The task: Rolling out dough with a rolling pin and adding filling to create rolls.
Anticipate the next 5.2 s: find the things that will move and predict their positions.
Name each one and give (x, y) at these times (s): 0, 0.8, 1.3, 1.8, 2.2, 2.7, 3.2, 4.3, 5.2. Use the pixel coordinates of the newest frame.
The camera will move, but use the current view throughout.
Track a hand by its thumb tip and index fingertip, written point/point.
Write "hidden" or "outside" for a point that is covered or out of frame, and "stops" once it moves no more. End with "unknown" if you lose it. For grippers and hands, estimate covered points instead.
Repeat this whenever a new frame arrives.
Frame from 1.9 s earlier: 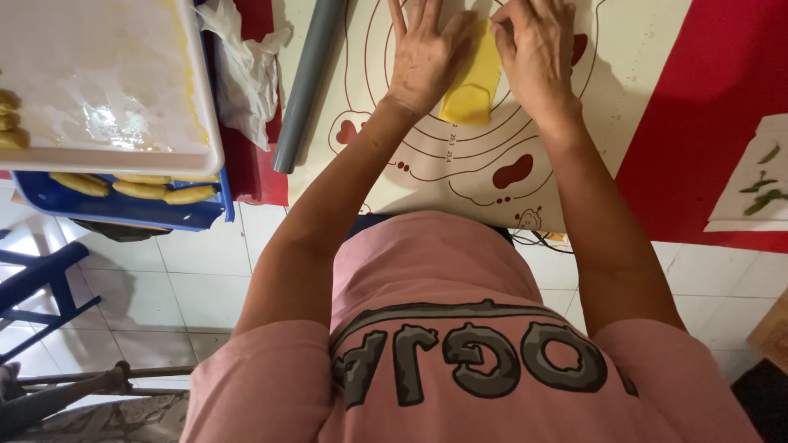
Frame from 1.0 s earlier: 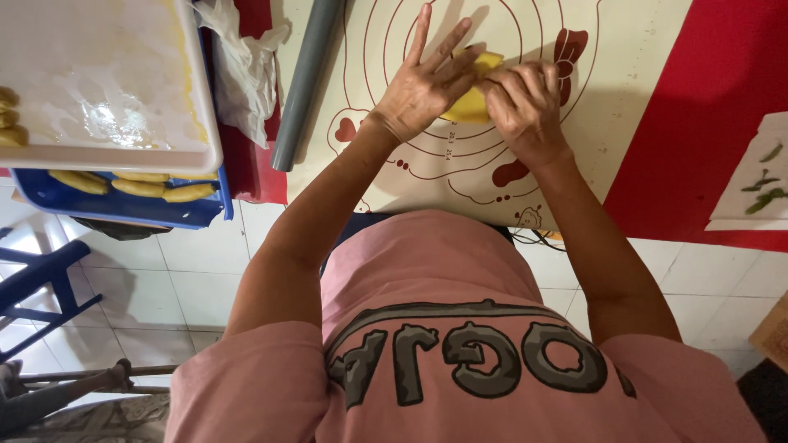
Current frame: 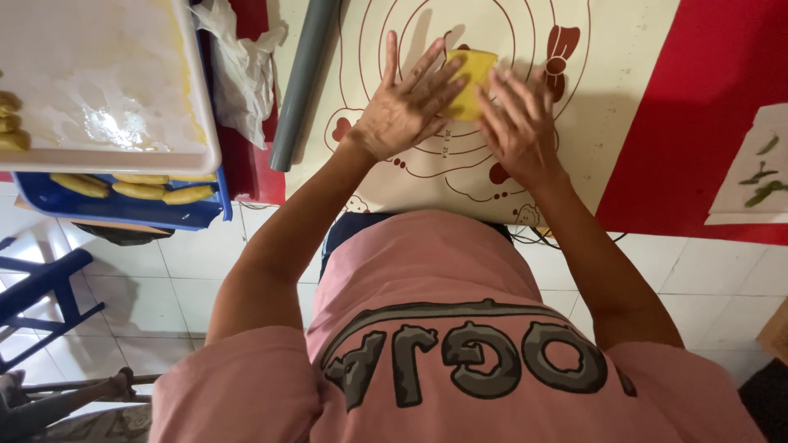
yellow dough piece: (469, 85) (471, 78) (470, 75) (471, 70) (473, 69) (474, 67) (471, 60) (361, 134) hidden
left hand: (451, 118)/(463, 78) (451, 102)/(453, 91) (453, 103)/(458, 91) (459, 85)/(456, 73) (459, 91)/(456, 72) (462, 82)/(455, 62) (471, 47)/(458, 44) (358, 152)/(358, 137) (244, 264)/(248, 257)
right hand: (477, 121)/(482, 89) (481, 108)/(482, 104) (470, 111)/(477, 97) (480, 96)/(479, 88) (476, 95)/(482, 78) (479, 88)/(490, 72) (485, 68)/(483, 49) (372, 160)/(364, 137) (119, 132)/(131, 122)

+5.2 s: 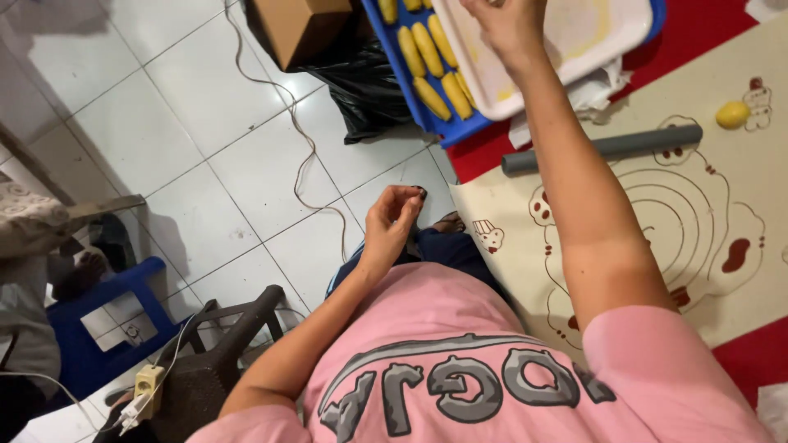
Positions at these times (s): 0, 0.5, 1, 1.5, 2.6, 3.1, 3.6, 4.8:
yellow dough piece: (733, 114) (733, 114) (733, 114) (733, 114) (703, 217) (701, 210) (717, 208) (684, 216)
left hand: (414, 199)/(416, 194) (376, 194)/(380, 191) (384, 189)/(385, 185) (383, 184)/(379, 178) (547, 193)/(557, 188) (594, 208)/(606, 206) (670, 198)/(664, 178) (589, 202)/(592, 198)

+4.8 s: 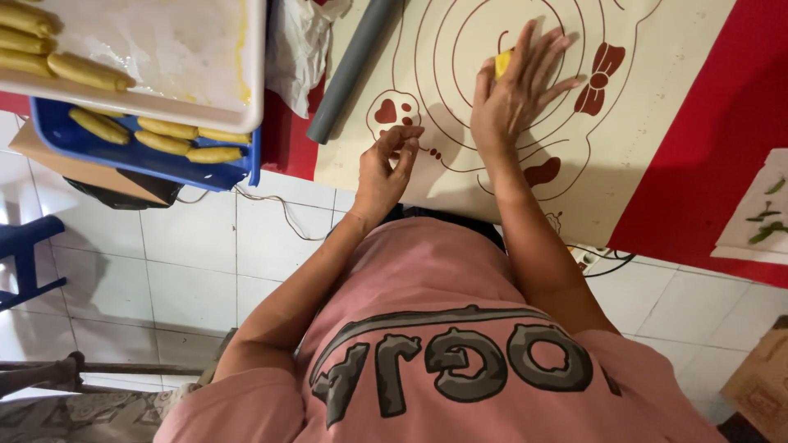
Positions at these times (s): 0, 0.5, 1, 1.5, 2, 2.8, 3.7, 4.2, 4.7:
left hand: (414, 139)/(421, 130) (401, 155)/(409, 145) (399, 158)/(407, 148) (397, 159)/(404, 149) (399, 160)/(407, 151) (395, 162)/(403, 153) (393, 166)/(401, 156) (385, 164)/(392, 155) (388, 159)/(396, 151)
right hand: (492, 58)/(534, 22) (493, 65)/(542, 33) (494, 82)/(538, 50) (496, 61)/(535, 42) (492, 57)/(522, 40) (490, 66)/(514, 43) (491, 71)/(507, 50) (474, 86)/(514, 50) (469, 87)/(514, 48)

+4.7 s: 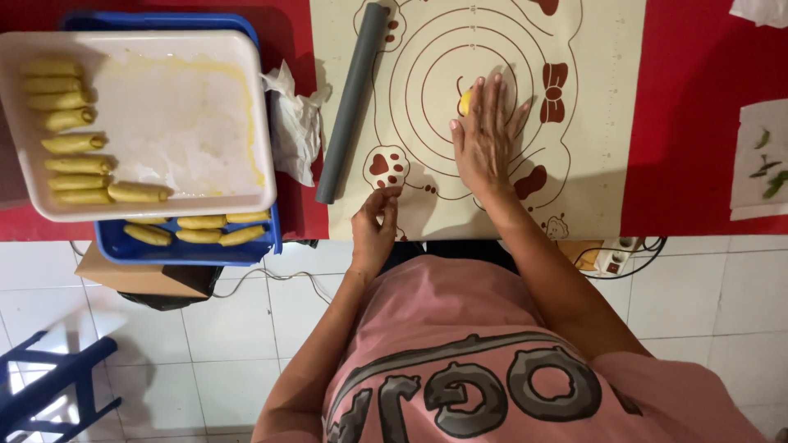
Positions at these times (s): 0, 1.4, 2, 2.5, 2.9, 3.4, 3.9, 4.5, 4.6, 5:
yellow dough piece: (468, 102) (478, 104) (477, 101) (473, 100) (473, 98) (495, 90) (498, 90) (490, 91) stops
gray rolling pin: (351, 103) (351, 103) (351, 103) (351, 103) (351, 103) (373, 92) (373, 90) (368, 92) (378, 88) (467, 101)
left hand: (394, 200)/(400, 191) (387, 208)/(392, 201) (380, 208)/(385, 200) (388, 200)/(392, 192) (386, 188)/(389, 180) (378, 160)/(378, 134) (383, 145)/(366, 111) (362, 147)/(349, 114) (370, 142)/(357, 109) (423, 120)/(442, 81)
right hand: (452, 122)/(481, 80) (460, 101)/(492, 75) (460, 112)/(495, 87) (454, 116)/(490, 79) (456, 107)/(486, 67) (474, 118)/(508, 74) (476, 114)/(502, 69) (492, 125)/(517, 84) (505, 127)/(528, 86) (522, 102)/(547, 55)

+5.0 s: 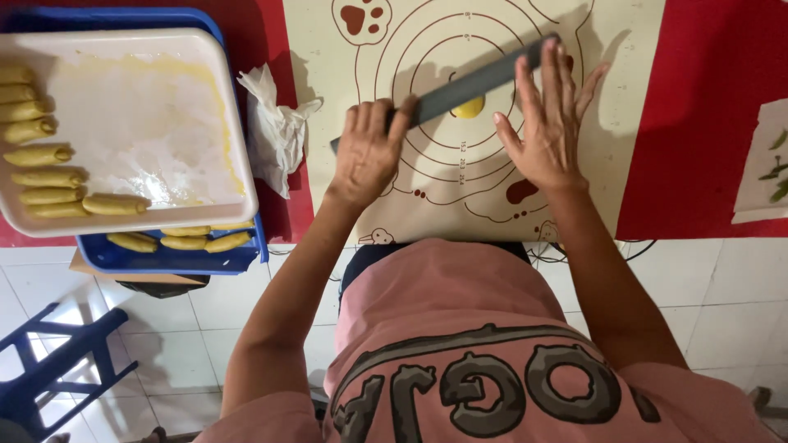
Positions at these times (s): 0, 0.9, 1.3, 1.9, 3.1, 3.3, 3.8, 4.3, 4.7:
gray rolling pin: (448, 96) (460, 98) (454, 121) (462, 118) (463, 74) (467, 67) (464, 83) (461, 108) (465, 126)
left hand: (387, 132)/(404, 91) (425, 130)/(431, 65) (432, 157)/(437, 98) (416, 151)/(438, 108) (445, 74)/(433, 24) (449, 58)/(437, 9) (447, 70)/(440, 24) (448, 119)/(443, 67) (449, 158)/(444, 108)
right hand: (500, 110)/(527, 59) (496, 108)/(504, 64) (496, 135)/(504, 98) (494, 134)/(495, 104) (483, 89)/(488, 45) (495, 85)/(504, 53) (490, 99)/(495, 59) (473, 141)/(489, 90) (476, 162)/(488, 121)

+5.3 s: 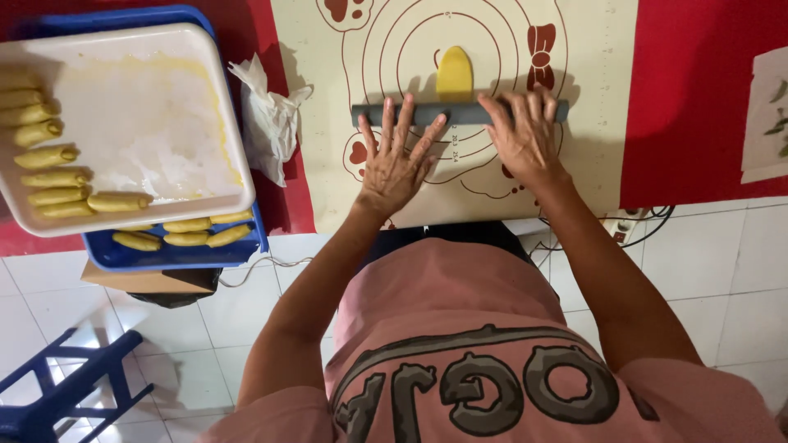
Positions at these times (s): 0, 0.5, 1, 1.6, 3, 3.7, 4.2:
gray rolling pin: (459, 113) (454, 82) (459, 55) (460, 43) (459, 105) (458, 130) (455, 97)
left hand: (434, 155)/(442, 113) (436, 115)/(441, 69) (449, 46)/outside (445, 16)/outside (445, 134)/(444, 86) (431, 182)/(437, 142) (425, 146)/(437, 100)
right hand: (488, 125)/(484, 94) (469, 95)/(482, 47) (481, 22)/outside (491, 64)/(492, 28) (491, 131)/(494, 89) (489, 146)/(490, 119) (485, 116)/(481, 80)

